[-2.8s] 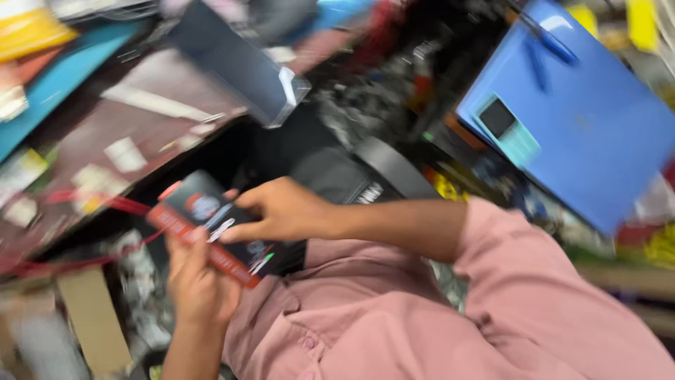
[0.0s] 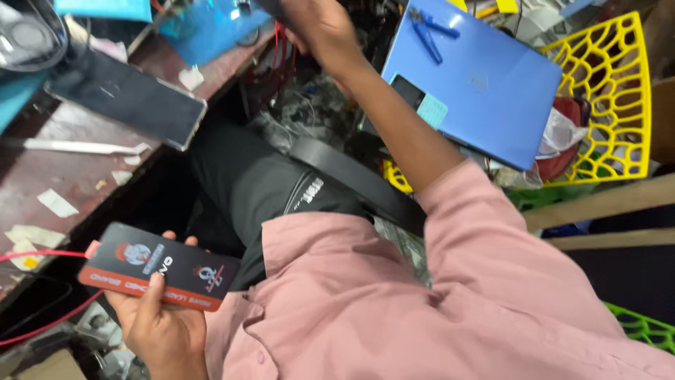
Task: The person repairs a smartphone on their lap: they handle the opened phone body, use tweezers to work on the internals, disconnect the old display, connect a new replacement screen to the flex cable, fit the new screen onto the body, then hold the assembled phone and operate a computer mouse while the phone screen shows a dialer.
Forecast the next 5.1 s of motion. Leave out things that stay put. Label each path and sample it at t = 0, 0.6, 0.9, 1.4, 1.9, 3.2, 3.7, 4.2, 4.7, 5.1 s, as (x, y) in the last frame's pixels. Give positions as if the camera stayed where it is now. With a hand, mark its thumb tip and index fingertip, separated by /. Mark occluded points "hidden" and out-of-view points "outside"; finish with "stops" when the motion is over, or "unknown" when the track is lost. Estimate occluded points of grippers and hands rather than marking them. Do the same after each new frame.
smartphone with red and black screen film: (158, 268) (289, 203) (385, 158) (384, 173) (386, 170) (377, 179) (380, 177) (378, 169) stops
black wireless computer mouse: (276, 9) (467, 68) (469, 72) (504, 73) (481, 85) (483, 74) (476, 79) (465, 91) (461, 92) (463, 87)
left hand: (164, 276)/(102, 246) (290, 209)/(259, 164) (384, 157)/(373, 124) (383, 176)/(374, 140) (387, 166)/(379, 128) (374, 176)/(370, 142) (378, 175)/(372, 137) (376, 166)/(369, 131) stops
right hand: outside (458, 71)/(476, 42) (451, 89)/(456, 66) (520, 66)/(508, 47) (457, 88)/(470, 59) (462, 89)/(478, 60) (457, 93)/(468, 62) (448, 101)/(455, 68) (445, 102)/(449, 70) (450, 96)/(465, 59)

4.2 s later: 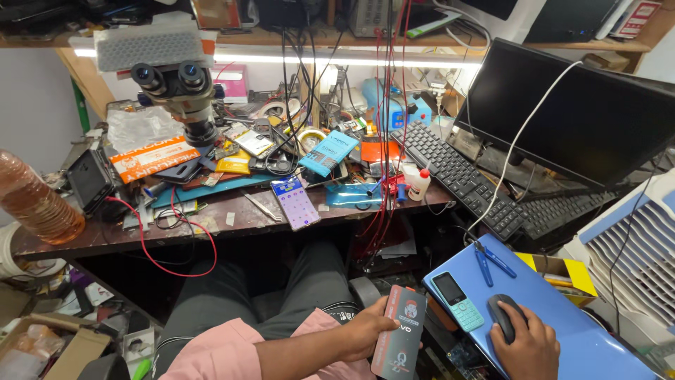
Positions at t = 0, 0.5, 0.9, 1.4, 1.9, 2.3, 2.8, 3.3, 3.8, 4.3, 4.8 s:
right hand: (491, 320)/(500, 292) (488, 320)/(496, 293) (494, 317)/(514, 293) (496, 319)/(510, 295) (497, 319)/(512, 295) (496, 318)/(519, 296) (498, 319)/(506, 296) (498, 320)/(507, 297) (491, 321)/(499, 296) stops

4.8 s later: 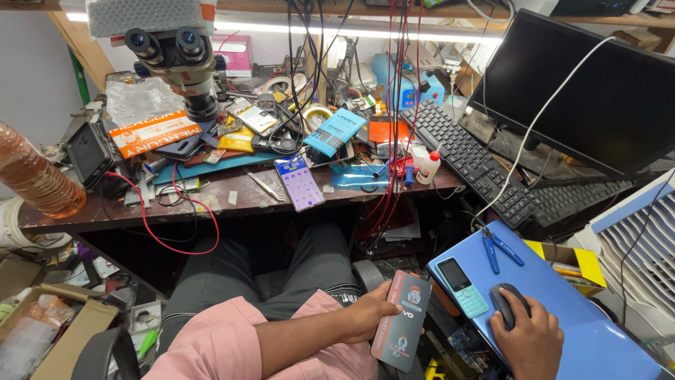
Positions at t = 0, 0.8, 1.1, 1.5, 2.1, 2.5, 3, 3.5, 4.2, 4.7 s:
smartphone with red and black screen film: (402, 320) (402, 318) (403, 318) (402, 317) (402, 320) (373, 264) (283, 286) (297, 303) (285, 299) (287, 299)
black wireless computer mouse: (509, 305) (511, 302) (512, 303) (511, 302) (511, 303) (509, 303) (450, 297) (450, 297) (450, 297) hidden
left hand: (402, 310)/(414, 278) (406, 308)/(418, 278) (406, 308)/(418, 277) (406, 307)/(417, 278) (406, 309)/(417, 278) (369, 262)/(371, 233) (276, 287)/(276, 254) (285, 308)/(281, 274) (243, 283)/(285, 270) (241, 274)/(292, 266)
right hand: (495, 308)/(503, 282) (491, 302)/(502, 277) (491, 301)/(503, 276) (491, 302)/(502, 278) (495, 301)/(505, 277) (490, 304)/(520, 274) (423, 284)/(441, 258) (313, 322)/(306, 286) (353, 274)/(351, 253) (478, 306)/(490, 276)

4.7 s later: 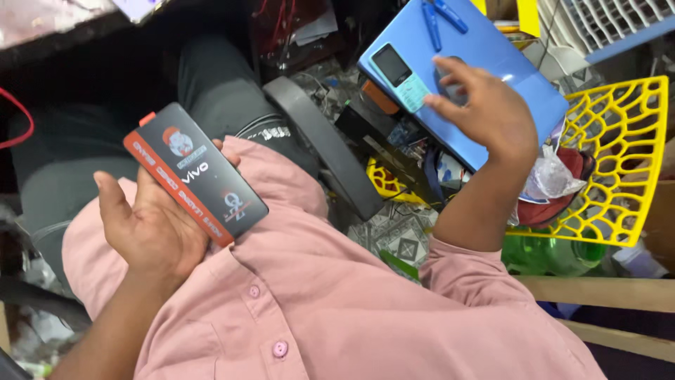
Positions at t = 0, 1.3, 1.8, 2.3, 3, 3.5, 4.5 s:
smartphone with red and black screen film: (196, 174) (300, 159) (295, 166) (299, 167) (301, 164) (300, 164) (294, 165)
left hand: (93, 173)/(180, 124) (246, 119)/(297, 118) (242, 128)/(297, 130) (251, 132)/(303, 132) (254, 127)/(302, 126) stops
right hand: (429, 102)/(441, 61) (444, 85)/(461, 59) (454, 88)/(474, 61) (451, 87)/(468, 61) (450, 88)/(478, 52) (448, 91)/(508, 46) (448, 89)/(473, 53)

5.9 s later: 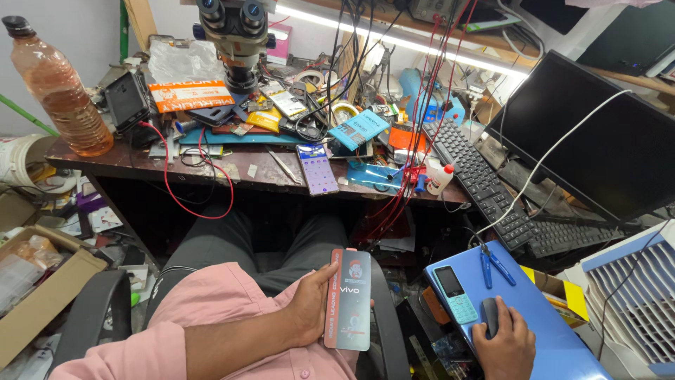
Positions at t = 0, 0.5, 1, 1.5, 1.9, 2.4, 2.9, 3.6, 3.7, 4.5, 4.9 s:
smartphone with red and black screen film: (349, 299) (349, 298) (348, 300) (347, 301) (348, 296) (343, 293) (335, 288) (340, 294) stops
black wireless computer mouse: (495, 316) (495, 320) (493, 320) (495, 319) (508, 320) (508, 320) (508, 320) (502, 319) (509, 320) (525, 327) (524, 328)
left hand: (336, 261)/(358, 269) (337, 260)/(357, 269) (336, 261)/(359, 270) (333, 262)/(362, 276) (333, 258)/(362, 270) (325, 257)/(357, 268) (319, 253)/(349, 263) (325, 257)/(355, 269) stops
right hand: (482, 318)/(499, 289) (482, 317)/(488, 292) (480, 320)/(486, 294) (477, 320)/(502, 293) (387, 301)/(413, 267) (376, 289)/(381, 264) (457, 297)/(466, 285) (484, 324)/(497, 304) (488, 323)/(502, 306) (500, 326)/(516, 315) (502, 328)/(517, 317)

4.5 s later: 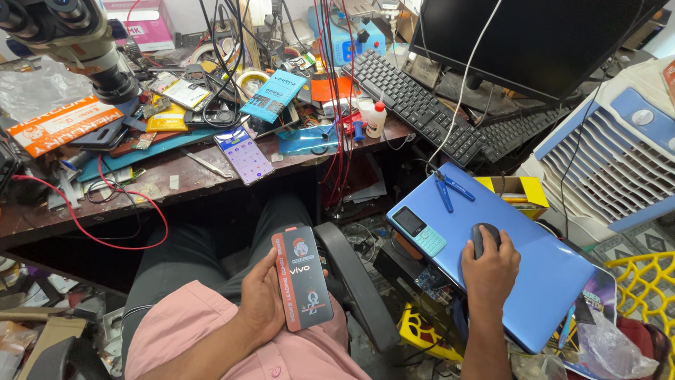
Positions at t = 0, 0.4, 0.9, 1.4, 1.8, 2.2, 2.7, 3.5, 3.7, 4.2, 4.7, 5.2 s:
black wireless computer mouse: (485, 241) (485, 243) (484, 242) (485, 240) (481, 238) (468, 240) (465, 242) (462, 240) (459, 240) (478, 238) stops
right hand: (470, 243)/(482, 228) (472, 245)/(483, 230) (471, 243)/(484, 227) (472, 245)/(484, 230) (465, 241)/(480, 225) (459, 243)/(473, 223) (459, 243)/(475, 226) (454, 240)/(471, 222) (452, 239)/(465, 222) (467, 236)/(478, 224) (460, 239)/(473, 225) (458, 240)/(469, 222)

